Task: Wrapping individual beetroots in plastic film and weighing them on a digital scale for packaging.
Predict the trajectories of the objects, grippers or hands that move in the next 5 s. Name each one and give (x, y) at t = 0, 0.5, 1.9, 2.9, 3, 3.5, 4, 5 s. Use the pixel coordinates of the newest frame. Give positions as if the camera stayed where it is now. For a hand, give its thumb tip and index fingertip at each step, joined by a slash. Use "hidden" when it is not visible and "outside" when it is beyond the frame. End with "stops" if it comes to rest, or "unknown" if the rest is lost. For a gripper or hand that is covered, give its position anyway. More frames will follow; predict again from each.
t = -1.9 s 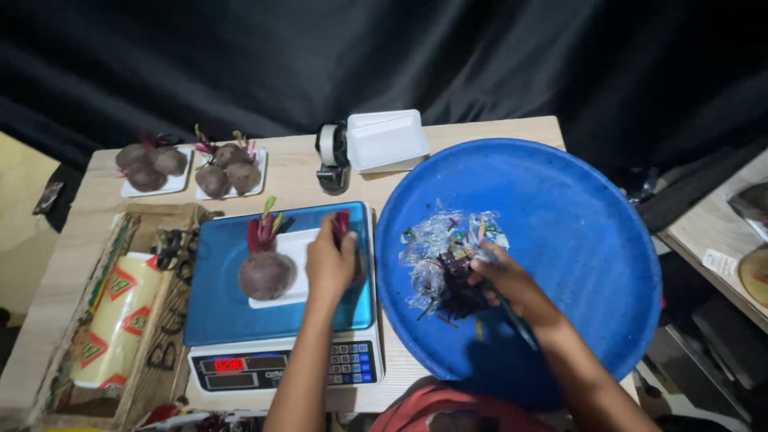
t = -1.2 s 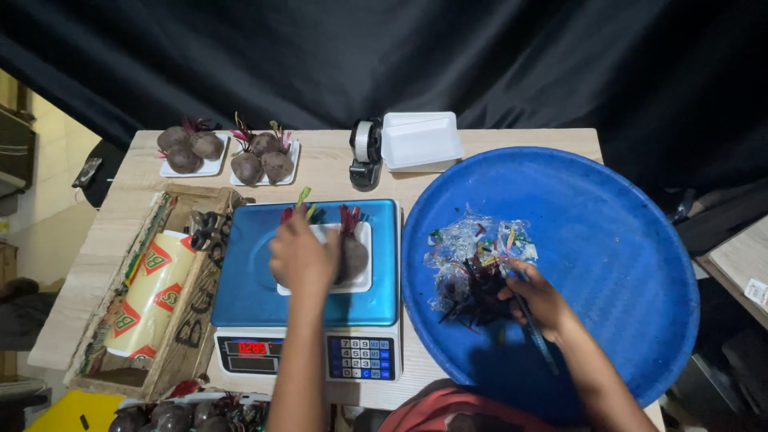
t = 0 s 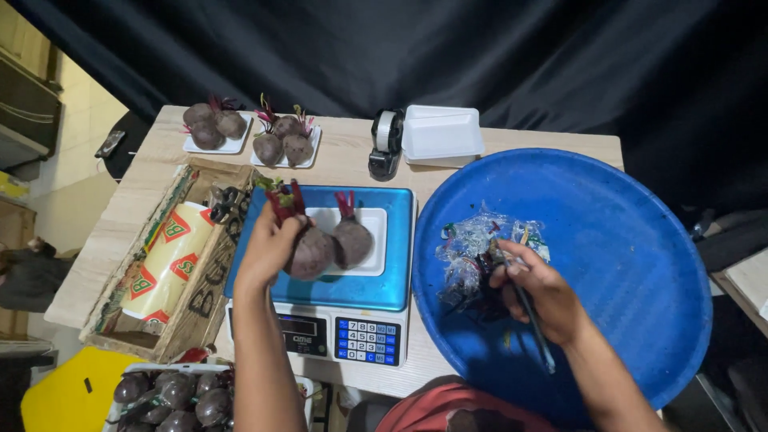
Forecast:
beetroot with short red stalks: (352, 242) (352, 242) (352, 242) (352, 242) (352, 242) (352, 242) (355, 233) (369, 240)
round beetroot with thick stalks: (308, 253) (427, 268) (471, 288) (406, 309) (393, 303) (321, 281) (299, 235) (302, 241)
light blue utility knife: (532, 322) (462, 296) (530, 317) (535, 298) stops
left hand: (307, 218)/(305, 210) (442, 248)/(431, 227) (493, 270)/(480, 252) (413, 317)/(384, 254) (403, 326)/(375, 263) (345, 312)/(321, 254) (317, 254)/(285, 219) (299, 254)/(273, 232)
right hand: (512, 269)/(503, 244) (459, 300)/(462, 243) (504, 257)/(503, 266) (414, 327)/(415, 292) (411, 305)/(390, 288) (380, 283)/(389, 259) (333, 257)/(364, 213) (349, 284)/(394, 222)

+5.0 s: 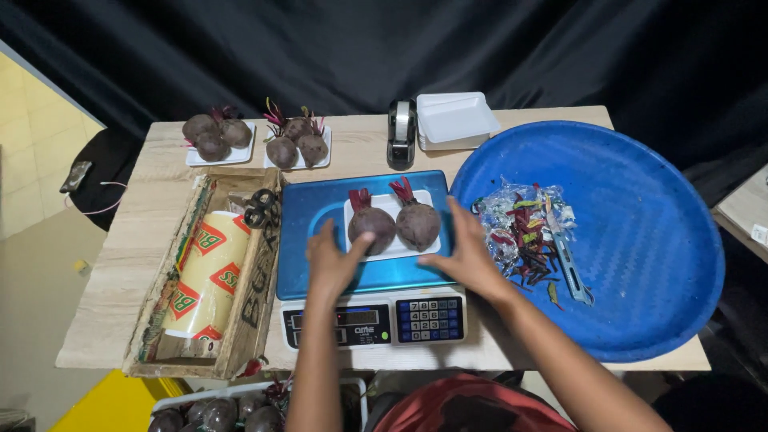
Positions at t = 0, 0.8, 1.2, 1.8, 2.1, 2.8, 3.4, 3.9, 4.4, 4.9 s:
beetroot with short red stalks: (418, 224) (418, 224) (418, 224) (416, 225) (417, 221) (340, 139) (348, 153) (344, 146) stops
round beetroot with thick stalks: (371, 229) (371, 229) (371, 229) (368, 227) (368, 219) (328, 110) (349, 119) stops
white foam tray: (392, 226) (392, 226) (392, 226) (391, 224) (390, 218) (344, 128) (358, 140) stops
white foam tray: (457, 120) (457, 120) (457, 120) (457, 120) (457, 120) (457, 120) (457, 120) (457, 120) (469, 107) (374, 223)
left hand: (373, 238)/(332, 225) (44, 407)/outside (40, 429)/(22, 393) (374, 219)/(339, 219) (375, 215)/(344, 206) (335, 99)/(335, 98) (357, 116)/(360, 111) (388, 101)/(387, 93) (438, 128)/(443, 132) (346, 258)/(350, 246)
right hand: (419, 263)/(452, 197) (591, 246)/(600, 233) (566, 240)/(570, 224) (425, 236)/(444, 203) (407, 221)/(430, 203) (338, 130)/(352, 139) (351, 167)/(357, 160) (393, 145)/(393, 145) (508, 175)/(495, 184) (425, 233)/(425, 223)

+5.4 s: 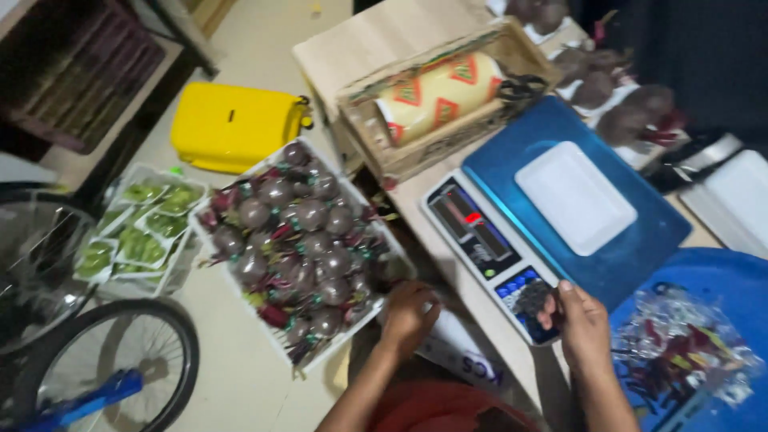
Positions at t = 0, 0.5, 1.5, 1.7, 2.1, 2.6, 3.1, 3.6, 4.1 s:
film-wrapped beetroot with dark stalks: hidden hidden (554, 229) (597, 207) (569, 179) stops
left hand: (439, 301)/(435, 300) (346, 276)/(333, 248) (523, 260)/(520, 213) (572, 233)/(579, 183) (558, 202)/(552, 160) (523, 240)/(516, 203) (336, 246)/(315, 210) (322, 234)/(325, 203) (417, 312)/(423, 277)
right hand: (562, 282)/(548, 308) (403, 316)/(404, 294) (532, 232)/(566, 218) (581, 207)/(608, 209) (563, 182)/(581, 183) (556, 199)/(590, 196) (409, 276)/(416, 283) (402, 289)/(399, 285) (435, 283)/(411, 271)

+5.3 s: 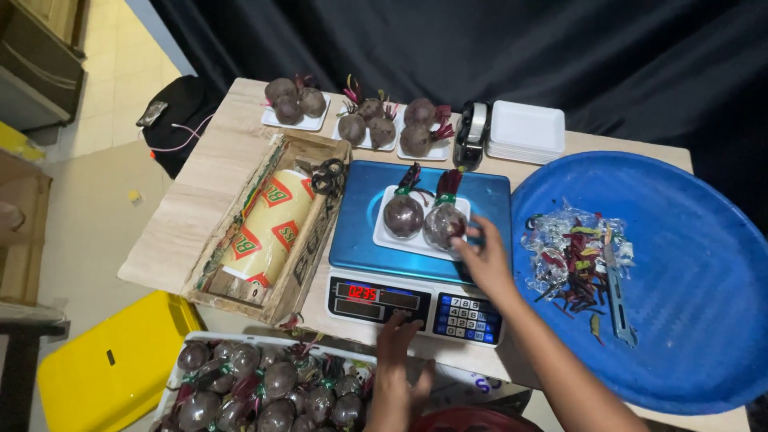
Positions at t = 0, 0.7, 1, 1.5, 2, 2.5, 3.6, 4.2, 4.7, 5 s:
film-wrapped beetroot with red stalks: (444, 227) (443, 226) (443, 226) (445, 228) (446, 227) (405, 310) outside hidden hidden hidden
large film-wrapped beetroot: hidden hidden hidden hidden hidden hidden outside (389, 342) (464, 224) (452, 226)
left hand: (429, 362)/(416, 324) (434, 385)/(438, 351) (433, 391)/(438, 354) (442, 410)/(442, 378) outside/(370, 420) outside outside (377, 363)/(370, 336) (449, 336)/(431, 304) (425, 350)/(414, 322)
right hand: (456, 240)/(472, 215) (439, 363)/(432, 360) (436, 364)/(431, 364) (445, 244)/(460, 207) (438, 236)/(452, 199) (410, 337)/(412, 281) outside/(315, 410) (394, 373)/(402, 336) (460, 230)/(474, 216) (448, 227)/(466, 214)

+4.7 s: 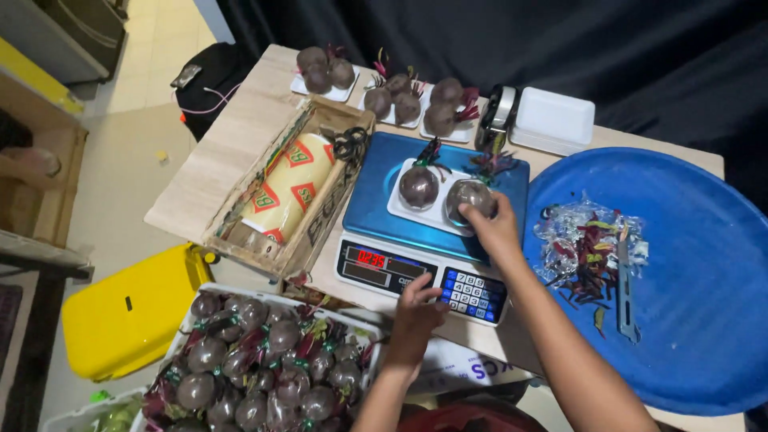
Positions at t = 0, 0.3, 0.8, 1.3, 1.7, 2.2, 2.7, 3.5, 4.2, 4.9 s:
left hand: (441, 306)/(427, 277) (416, 319)/(410, 294) (420, 338)/(418, 317) (497, 353)/(494, 342) (505, 355)/(500, 343) (412, 390)/(410, 396) (361, 347)/(359, 347) (334, 389)/(323, 351) (260, 424)/(237, 406) (256, 403)/(251, 389)
right hand: (464, 208)/(480, 197) (453, 206)/(472, 197) (514, 239)/(527, 219) (561, 299)/(558, 309) (542, 311)/(545, 337) (478, 338)/(487, 354) (480, 366)/(472, 353) (475, 371)/(467, 363) (474, 364)/(467, 360) (463, 364)/(456, 360)

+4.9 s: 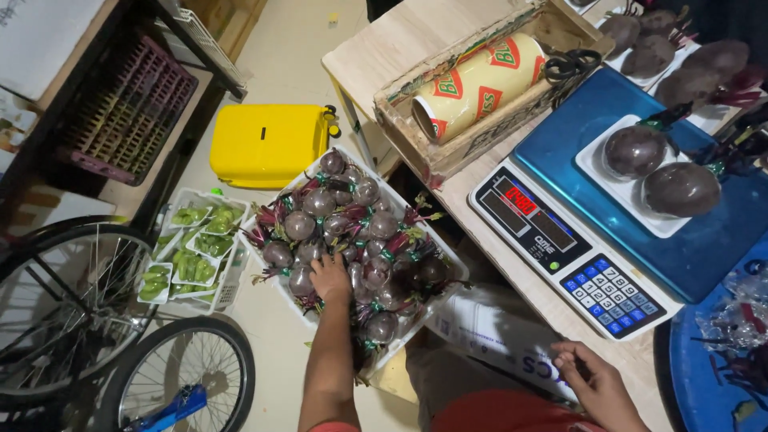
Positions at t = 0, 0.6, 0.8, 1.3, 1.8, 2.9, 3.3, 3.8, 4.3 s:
large film-wrapped beetroot: (680, 190) (680, 190) (680, 190) (680, 190) (680, 190) (680, 190) (684, 191) (692, 193) (702, 199)
small film-wrapped beetroot with long stalks: hidden hidden (355, 293) (325, 274) (392, 263) (597, 242) (723, 119) (710, 137) (739, 137)
left hand: (337, 272)/(337, 259) (368, 300)/(351, 282) (366, 302)/(350, 284) (307, 268)/(318, 275) (371, 266)/(386, 265) (592, 256)/(554, 234) (713, 150)/(708, 91) (722, 154)/(689, 121) (677, 79)/(643, 53)
right hand: (559, 362)/(551, 353) (522, 345)/(512, 338) (508, 341)/(499, 334) (491, 337)/(484, 330) (483, 335)/(478, 325) (675, 278)/(688, 252) (653, 196)/(749, 171) (655, 195)/(750, 179) (734, 270)/outside

